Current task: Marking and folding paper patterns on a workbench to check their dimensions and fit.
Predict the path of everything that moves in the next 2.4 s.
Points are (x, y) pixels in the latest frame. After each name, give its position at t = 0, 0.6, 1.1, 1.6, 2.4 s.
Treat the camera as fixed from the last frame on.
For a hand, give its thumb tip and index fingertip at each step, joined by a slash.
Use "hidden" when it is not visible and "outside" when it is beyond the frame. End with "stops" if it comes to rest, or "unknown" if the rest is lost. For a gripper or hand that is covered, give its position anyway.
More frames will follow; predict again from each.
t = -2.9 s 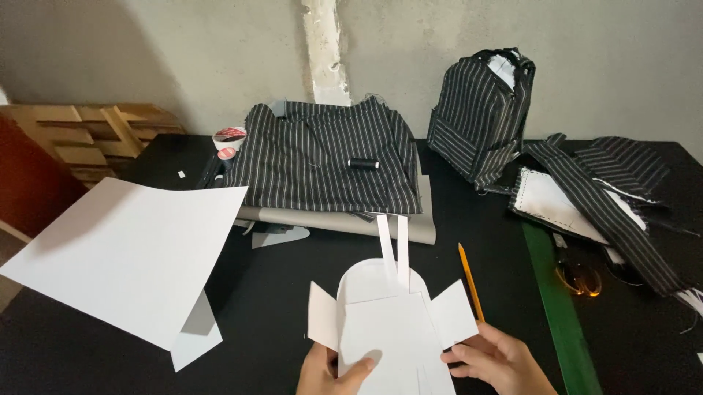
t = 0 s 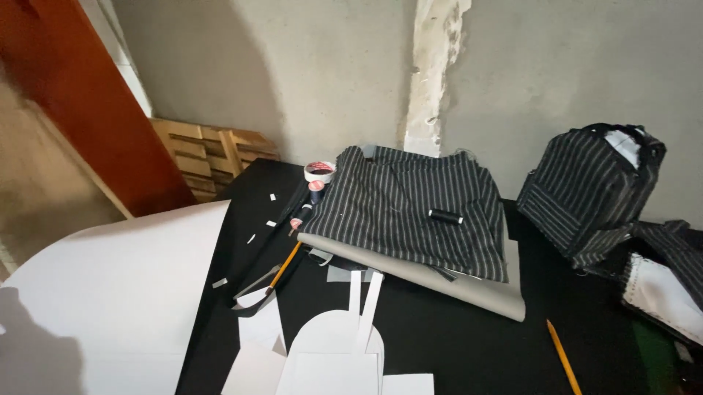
large white paper sheet: hidden hidden (308, 251) (483, 296) (485, 298)

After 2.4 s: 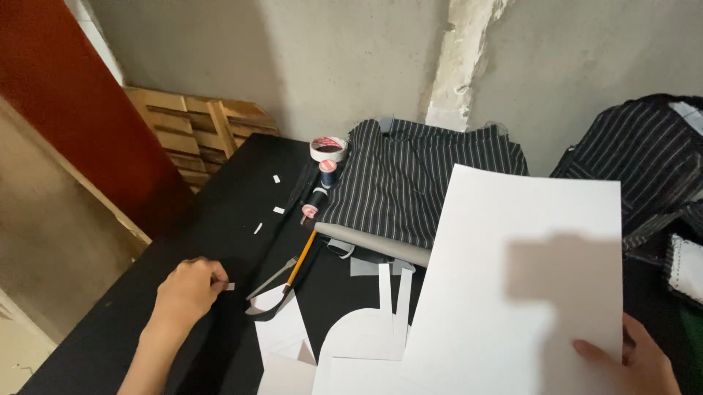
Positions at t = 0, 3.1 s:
large white paper sheet: (522, 291) (525, 209)
small white paper strip: (228, 286) (158, 383)
left hand: (217, 285)/(225, 289) (184, 354)/(191, 339)
right hand: (582, 341)/(603, 312) (586, 279)/(588, 256)

